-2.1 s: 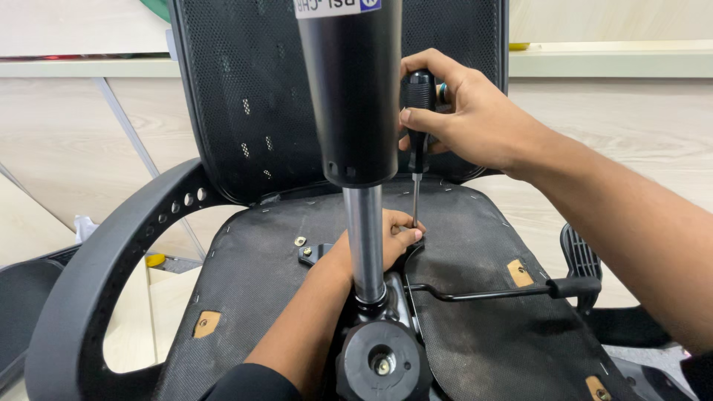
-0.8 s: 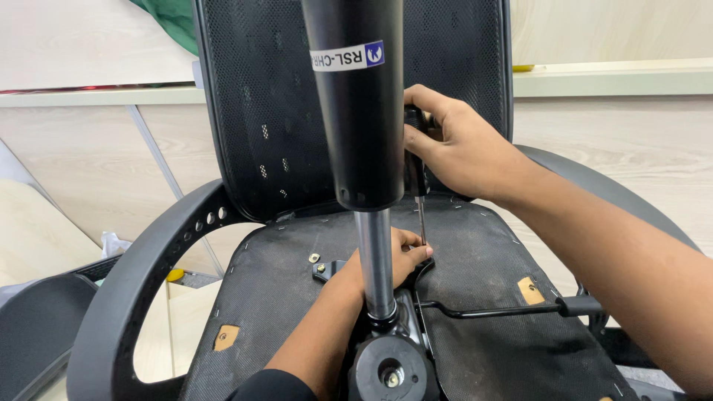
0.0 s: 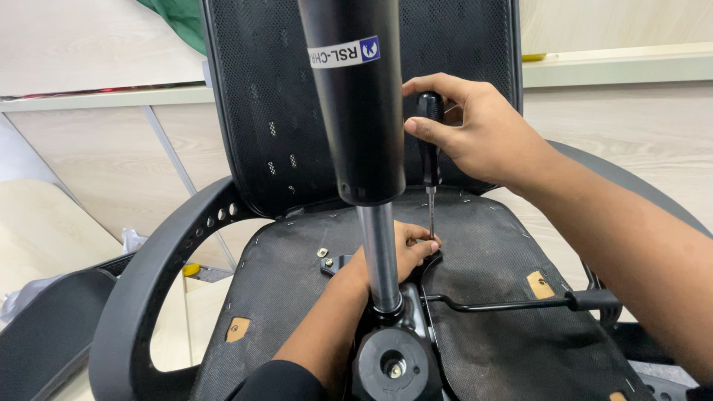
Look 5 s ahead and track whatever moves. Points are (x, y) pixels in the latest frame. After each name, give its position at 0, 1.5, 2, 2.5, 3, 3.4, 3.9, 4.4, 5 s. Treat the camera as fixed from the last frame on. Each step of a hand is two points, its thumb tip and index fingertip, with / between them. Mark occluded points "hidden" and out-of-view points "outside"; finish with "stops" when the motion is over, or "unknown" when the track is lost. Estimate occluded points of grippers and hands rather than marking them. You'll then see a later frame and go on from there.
right hand: (409, 129)/(407, 96) (416, 114)/(404, 110) (413, 126)/(422, 108) (414, 133)/(415, 80) (420, 125)/(412, 94) (407, 143)/(412, 99) (423, 126)/(427, 98) (418, 124)/(412, 98) (420, 139)/(419, 104)

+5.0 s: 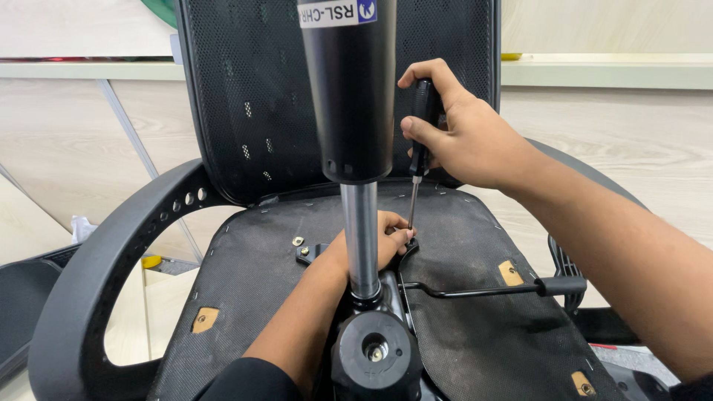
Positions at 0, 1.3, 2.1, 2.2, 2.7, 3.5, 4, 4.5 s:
black-handled screwdriver: (420, 155) (429, 156) (423, 154) (418, 156) (403, 157) (389, 171) (394, 163) (408, 154)
right hand: (404, 121)/(404, 86) (415, 109)/(428, 104) (406, 106)/(401, 95) (398, 108)/(396, 101) (387, 104)/(394, 81) (367, 149)/(365, 90) (375, 122)/(372, 76) (396, 105)/(395, 72)

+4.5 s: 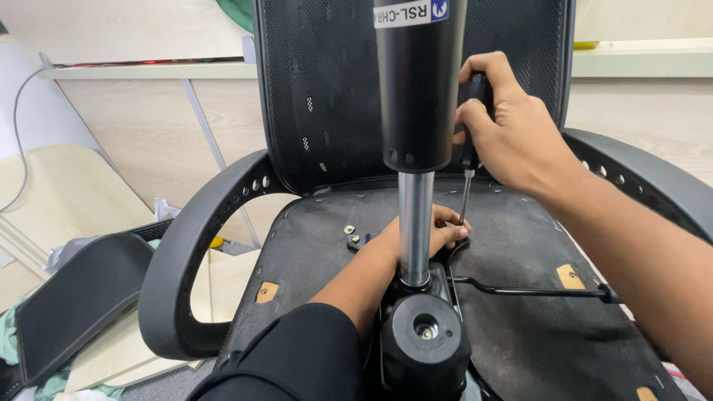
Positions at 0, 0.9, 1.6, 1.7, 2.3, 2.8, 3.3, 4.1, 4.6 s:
black-handled screwdriver: (470, 151) (539, 253) (469, 231) (464, 230) (456, 234) (455, 236) (457, 223) (465, 202) (510, 183)
black mesh office chair: (414, 282) (414, 282) (414, 282) (414, 282) (414, 282) (418, 269) (414, 273) (427, 265) (423, 263)
left hand: (466, 232)/(468, 230) (422, 216)/(416, 211) (331, 275)/(327, 258) (311, 273)/(305, 258) (211, 314)/(129, 305) (192, 317)/(146, 298) (173, 339)/(129, 300) (177, 357)/(131, 316) (176, 359)/(131, 311)
right hand: (461, 104)/(461, 72) (461, 231)/(484, 239) (462, 246)/(481, 255) (462, 248)/(480, 244) (457, 256)/(473, 241) (457, 256)/(476, 250) (456, 253)/(470, 227) (463, 226)/(462, 209) (498, 208)/(527, 193)

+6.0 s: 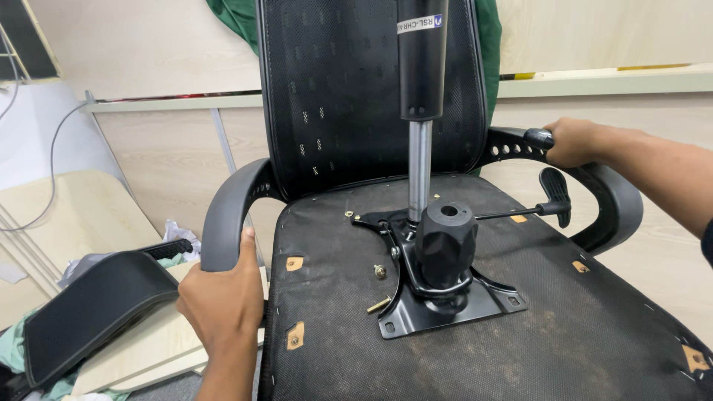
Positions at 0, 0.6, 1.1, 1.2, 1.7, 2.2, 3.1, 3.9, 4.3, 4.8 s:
black-handled screwdriver: (545, 140) (543, 132) (546, 135) (550, 141) (488, 159) (434, 173) (430, 177) (432, 177) (428, 176) (424, 179)
black mesh office chair: (418, 221) (415, 216) (421, 207) (421, 207) (424, 209) (416, 216) stops
left hand: (250, 230)/(235, 262) (251, 229)/(239, 271) (250, 231)/(230, 277) (251, 229)/(230, 272) (252, 237)/(215, 249) (313, 238)/(277, 211) (357, 264)/(344, 258) (352, 268)/(346, 259) stops
right hand: (556, 156)/(543, 143) (555, 150)/(542, 141) (555, 149)/(535, 132) (560, 153)/(534, 131) (456, 171)/(470, 168) (430, 190)/(443, 175) (429, 195)/(442, 186) stops

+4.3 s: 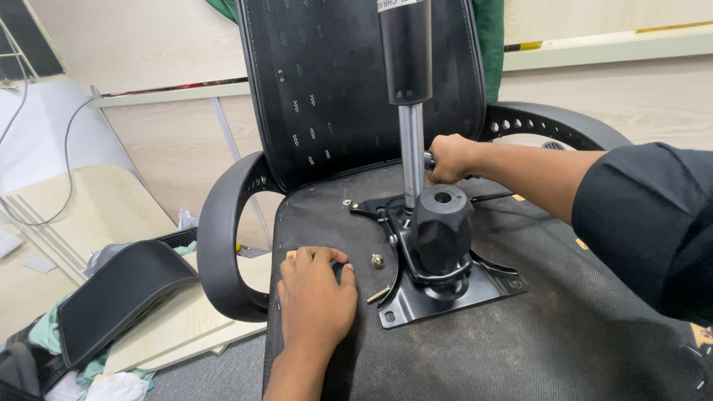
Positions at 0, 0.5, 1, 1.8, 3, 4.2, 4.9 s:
black-handled screwdriver: (431, 162) (427, 165) (429, 168) (437, 171) (435, 168) (444, 173) (447, 171)
left hand: (348, 268)/(340, 259) (343, 266)/(341, 260) (357, 245)/(339, 239) (359, 246)/(348, 241) (356, 245)/(347, 240) (395, 320)/(395, 305) (447, 347)/(359, 267)

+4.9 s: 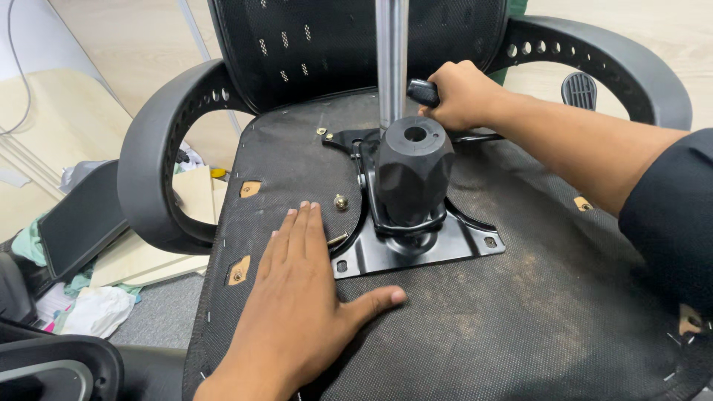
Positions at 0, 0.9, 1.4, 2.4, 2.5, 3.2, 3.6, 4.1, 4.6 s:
black-handled screwdriver: (432, 96) (443, 94) (390, 101) (358, 82) (357, 77) (322, 50) (312, 41) (305, 40) (303, 40)
brass-coloured bolt: hidden hidden (337, 132) (327, 167) (328, 168) stops
left hand: (394, 294)/(306, 200) (338, 210)/(305, 180) (333, 166)/(311, 147) (320, 167)/(316, 155) (322, 167)/(315, 154) (332, 130)/(323, 129) (333, 126)/(320, 127) stops
right hand: (422, 115)/(429, 103) (396, 95)/(401, 99) (343, 123)/(345, 129) (305, 88)/(314, 92) (307, 71)/(314, 73) (309, 48)/outside (302, 44)/outside (294, 38)/outside (291, 40)/outside

